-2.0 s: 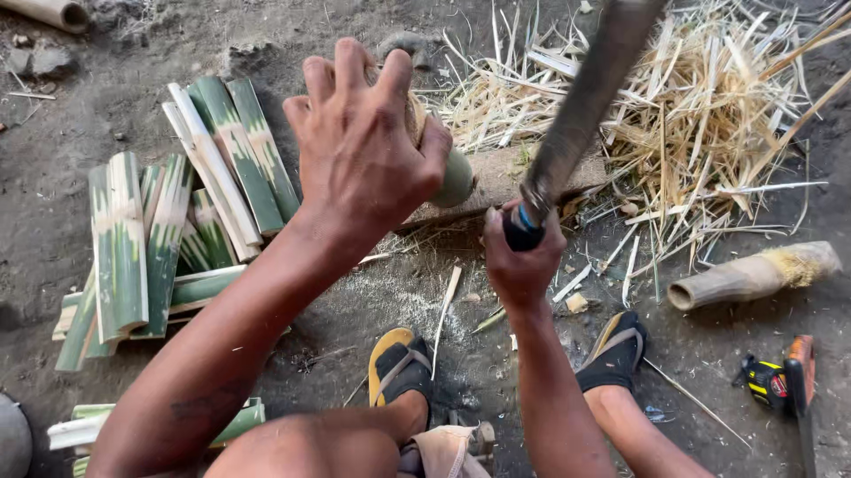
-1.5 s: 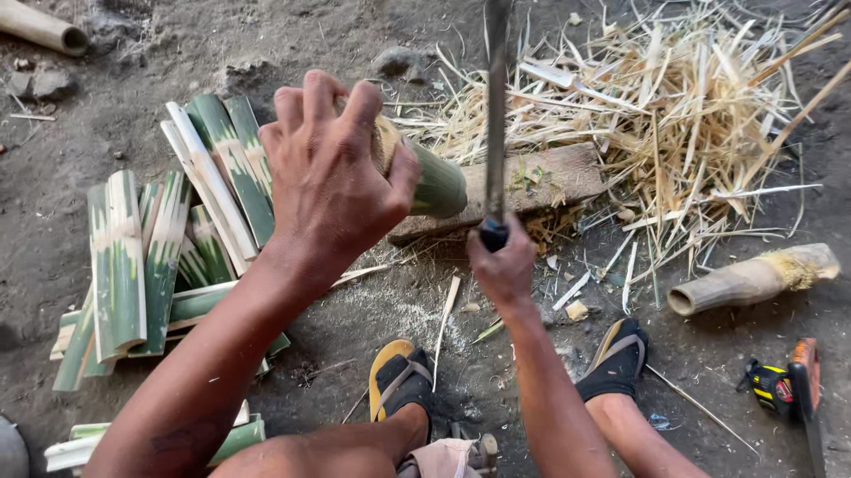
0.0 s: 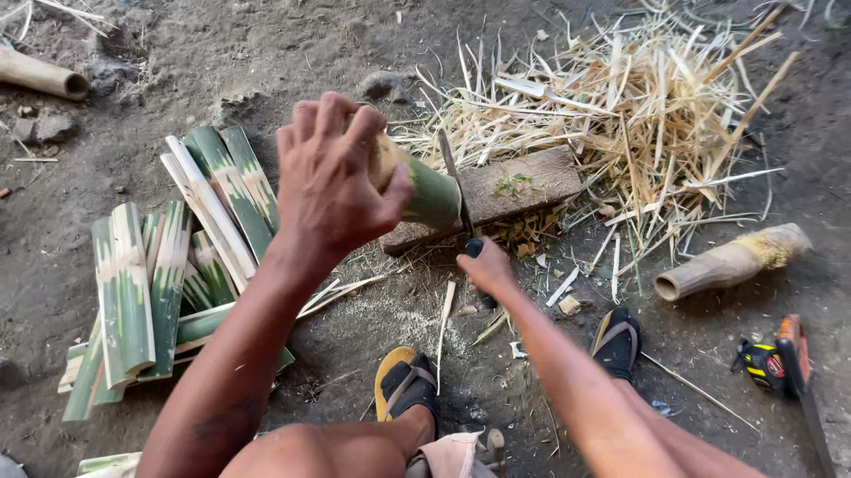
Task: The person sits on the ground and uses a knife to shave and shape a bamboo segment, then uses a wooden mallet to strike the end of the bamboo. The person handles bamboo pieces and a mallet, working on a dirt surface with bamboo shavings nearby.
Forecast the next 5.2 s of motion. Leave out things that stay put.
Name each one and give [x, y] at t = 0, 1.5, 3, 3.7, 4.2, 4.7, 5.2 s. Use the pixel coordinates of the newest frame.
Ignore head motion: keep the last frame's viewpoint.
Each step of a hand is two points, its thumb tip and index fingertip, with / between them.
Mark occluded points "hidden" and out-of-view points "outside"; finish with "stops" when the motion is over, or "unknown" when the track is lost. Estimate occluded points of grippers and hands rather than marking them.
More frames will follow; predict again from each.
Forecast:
green bamboo segment: [412, 183] [485, 166] [440, 203] [442, 201] [439, 197] [441, 191] [443, 180]
black-handled machete: [463, 212] [518, 243] [452, 214] [495, 183] [516, 187] [501, 196] [511, 198]
left hand: [397, 176]/[372, 129] [468, 157]/[447, 106] [394, 230]/[381, 192] [388, 221]/[374, 185] [380, 216]/[365, 179] [382, 199]/[370, 164] [395, 194]/[377, 151]
right hand: [460, 254]/[472, 246] [506, 259]/[523, 252] [484, 275]/[487, 263] [508, 245]/[513, 245] [526, 243]/[530, 244] [510, 252]/[515, 251] [519, 257]/[531, 253]

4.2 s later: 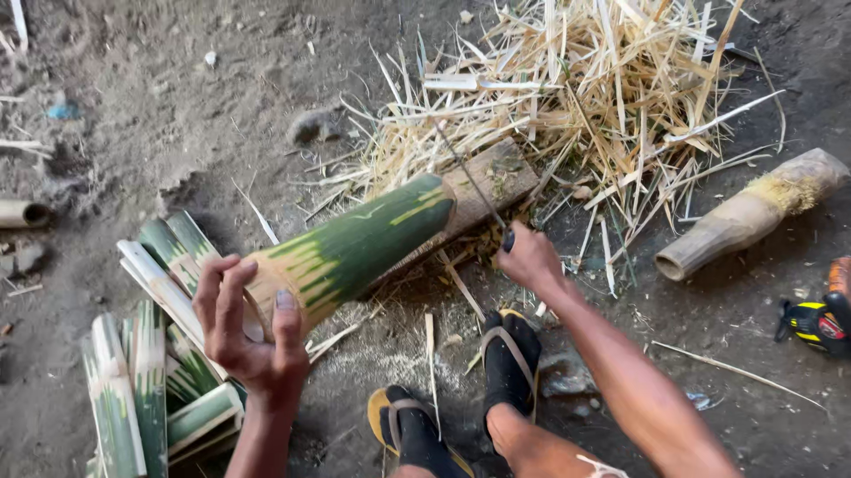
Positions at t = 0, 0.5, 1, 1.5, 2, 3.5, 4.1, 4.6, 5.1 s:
green bamboo segment: [346, 254] [345, 248] [337, 240] [363, 264] [363, 262] [343, 264] [336, 258] [331, 254] [354, 258]
black-handled machete: [475, 189] [462, 202] [475, 200] [341, 259] [356, 260] [433, 229] [465, 192] [472, 192] [460, 204]
left hand: [279, 297]/[251, 263] [275, 279]/[250, 247] [281, 274]/[247, 234] [304, 335]/[283, 294] [305, 324]/[289, 289] [281, 316]/[266, 283] [270, 302]/[255, 276] [245, 291]/[235, 271] [321, 319]/[247, 252]
right hand: [500, 246]/[506, 245] [487, 259]/[492, 256] [499, 261]/[512, 253] [431, 313]/[435, 295] [447, 317]/[454, 297] [468, 274]/[475, 266] [483, 249]/[487, 251] [484, 251]/[492, 240] [480, 276]/[489, 272]

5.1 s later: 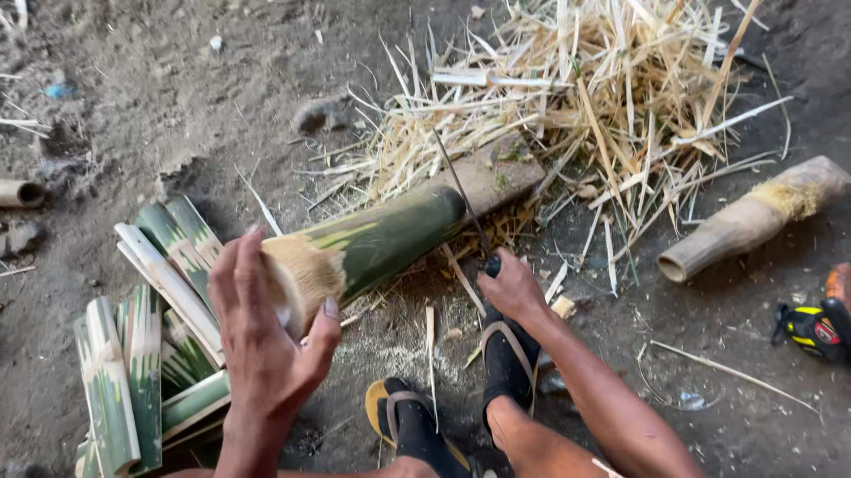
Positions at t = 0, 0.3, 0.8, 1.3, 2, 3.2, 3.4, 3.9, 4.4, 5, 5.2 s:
green bamboo segment: [362, 247] [373, 265] [366, 272] [360, 274] [352, 269] [347, 267] [355, 257] [343, 263] [355, 262] [353, 279] [359, 276]
black-handled machete: [464, 199] [368, 263] [420, 242] [460, 207] [380, 245] [469, 199] [349, 269] [425, 227] [478, 210] [430, 231] [340, 271]
left hand: [327, 307]/[254, 237] [319, 328]/[274, 281] [317, 335]/[273, 289] [308, 337]/[258, 298] [293, 332]/[245, 298] [282, 323]/[234, 294] [287, 316]/[238, 292] [280, 311]/[233, 288] [323, 337]/[263, 258] [302, 345]/[277, 310] [304, 346]/[278, 309]
right hand: [482, 272]/[491, 268] [449, 303]/[456, 290] [465, 284]/[471, 275] [482, 266]/[484, 254] [463, 313]/[466, 303] [494, 251]/[497, 248] [444, 298]/[447, 287] [463, 275]/[469, 268] [490, 269]/[500, 266] [462, 283]/[470, 277] [433, 319]/[441, 305]

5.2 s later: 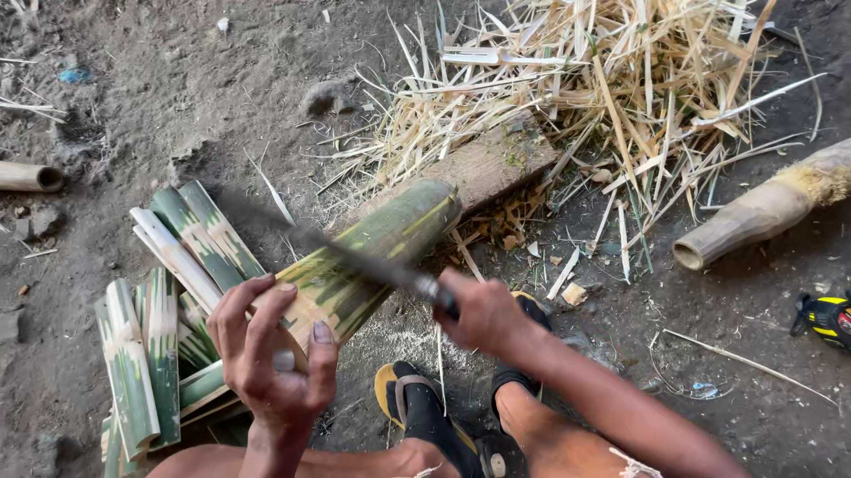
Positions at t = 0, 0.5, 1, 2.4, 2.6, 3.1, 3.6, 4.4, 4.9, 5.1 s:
green bamboo segment: [366, 259] [359, 265] [347, 263] [325, 257] [349, 258] [361, 274] [359, 277] [342, 278] [336, 276] [332, 277]
black-handled machete: [348, 255] [408, 236] [371, 253] [433, 198] [468, 201] [394, 260] [423, 235] [378, 249] [358, 259] [444, 210]
left hand: [311, 328]/[286, 291] [312, 330]/[287, 296] [281, 318]/[259, 284] [247, 293]/[225, 267] [321, 325]/[247, 274] [321, 342]/[266, 297] [312, 356]/[260, 312] [283, 349]/[235, 314] [277, 342]/[231, 312] [276, 340]/[232, 310]
right hand: [442, 303]/[449, 289] [464, 285]/[469, 270] [444, 283]/[451, 269] [468, 269]/[482, 272] [484, 260]/[502, 263] [450, 288]/[456, 277] [467, 273]/[471, 265] [447, 297]/[454, 290] [441, 304]/[449, 290] [456, 249]/[469, 249]

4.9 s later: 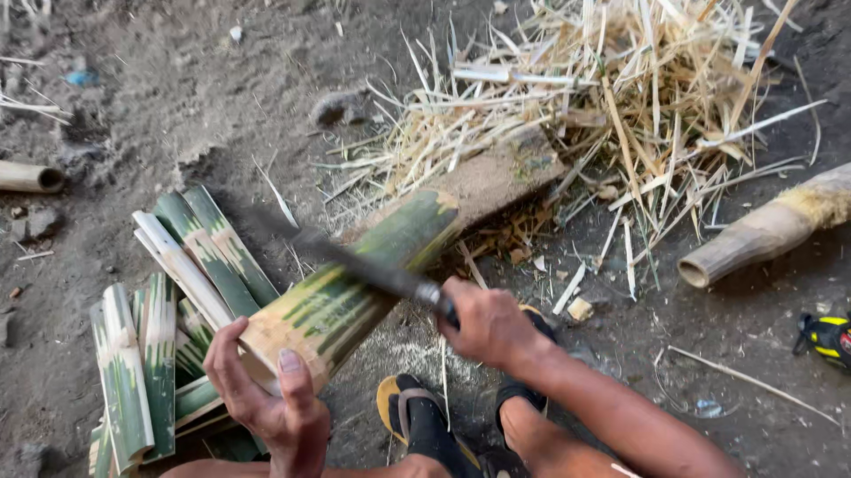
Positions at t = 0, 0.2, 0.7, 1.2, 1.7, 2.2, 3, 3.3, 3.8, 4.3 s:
green bamboo segment: [348, 287] [344, 287] [347, 285] [348, 279] [348, 274] [394, 292] [372, 296] [369, 289] [360, 291] [354, 290]
black-handled machete: [366, 270] [452, 223] [439, 194] [480, 196] [481, 187] [439, 257] [488, 178] [336, 319] [369, 287] [383, 276]
left hand: [288, 353]/[241, 321] [288, 351]/[243, 320] [282, 350]/[237, 319] [273, 346]/[227, 318] [284, 324]/[232, 282] [371, 369]/[327, 318] [327, 388]/[278, 345] [320, 381]/[271, 338] [311, 383]/[265, 343] [297, 374]/[253, 339]
right hand: [449, 318]/[457, 304] [463, 262]/[476, 262] [481, 248]/[489, 251] [496, 243]/[506, 243] [505, 242]/[518, 239] [477, 306]/[484, 297] [508, 232]/[518, 230] [452, 328]/[455, 310] [455, 313]/[463, 301] [456, 289]/[466, 281]

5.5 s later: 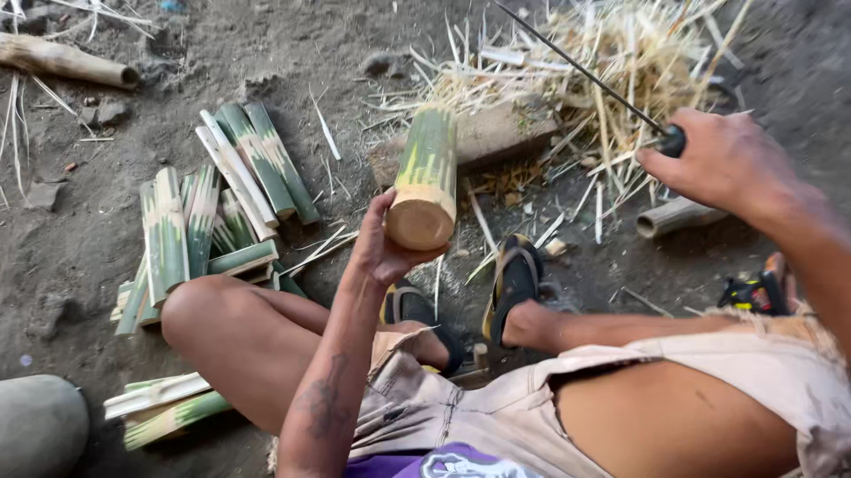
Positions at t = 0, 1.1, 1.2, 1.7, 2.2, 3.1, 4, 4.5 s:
green bamboo segment: [425, 179] [605, 154] [600, 157] [603, 165] [602, 167] [604, 151] [595, 150] [595, 150]
black-handled machete: [596, 82] [735, 131] [735, 131] [768, 133] [816, 139] [770, 136] [681, 197] [587, 205]
worn wooden mallet: [678, 216] [678, 216] [678, 216] [678, 216] [678, 216] [678, 216] [678, 216] [722, 214]
left hand: [391, 193]/[424, 196] [600, 131]/[630, 147] [588, 137]/[616, 157] [616, 197]/[579, 163] [611, 158]/[662, 115] [626, 161]/[650, 87] [631, 268]/[619, 256] [570, 301]/[555, 283]
right hand: [645, 160]/[678, 153] [713, 195]/[732, 217] [716, 195]/[731, 214] [744, 168]/[726, 176] [792, 153]/[762, 163] [741, 177]/[722, 187] [716, 218]/[708, 237] [708, 200]/[688, 218]

